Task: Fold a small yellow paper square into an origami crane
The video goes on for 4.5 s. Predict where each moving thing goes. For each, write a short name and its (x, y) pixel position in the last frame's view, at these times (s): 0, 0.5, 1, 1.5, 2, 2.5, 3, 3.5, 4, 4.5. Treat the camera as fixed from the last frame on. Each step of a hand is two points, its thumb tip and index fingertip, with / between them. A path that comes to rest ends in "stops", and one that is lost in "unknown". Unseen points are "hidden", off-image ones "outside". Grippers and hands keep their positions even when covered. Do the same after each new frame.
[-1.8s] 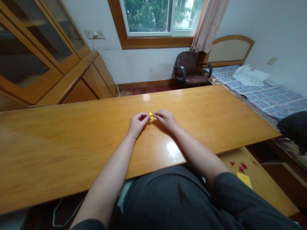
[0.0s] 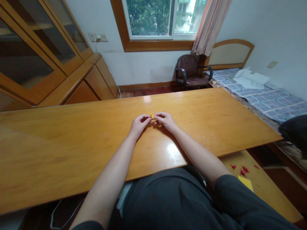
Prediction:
small yellow origami crane: (153, 117) (151, 117) (143, 114) (142, 112) (148, 115) (154, 110) (154, 111) (151, 114) stops
left hand: (152, 119)/(151, 118) (151, 118)/(149, 118) (142, 116)/(140, 115) (141, 115)/(139, 113) (147, 117)/(145, 115) (147, 116)/(145, 114) (145, 115)/(143, 114) (146, 115)/(144, 114) (146, 116)/(144, 115) (147, 117)/(146, 115)
right hand: (153, 117)/(154, 117) (153, 117)/(152, 116) (155, 117)/(154, 116) (155, 117)/(154, 118) (153, 116)/(153, 117) (159, 113)/(158, 114) (160, 113)/(157, 113) (156, 116)/(155, 116) (158, 113)/(157, 114) (158, 114)/(157, 114)

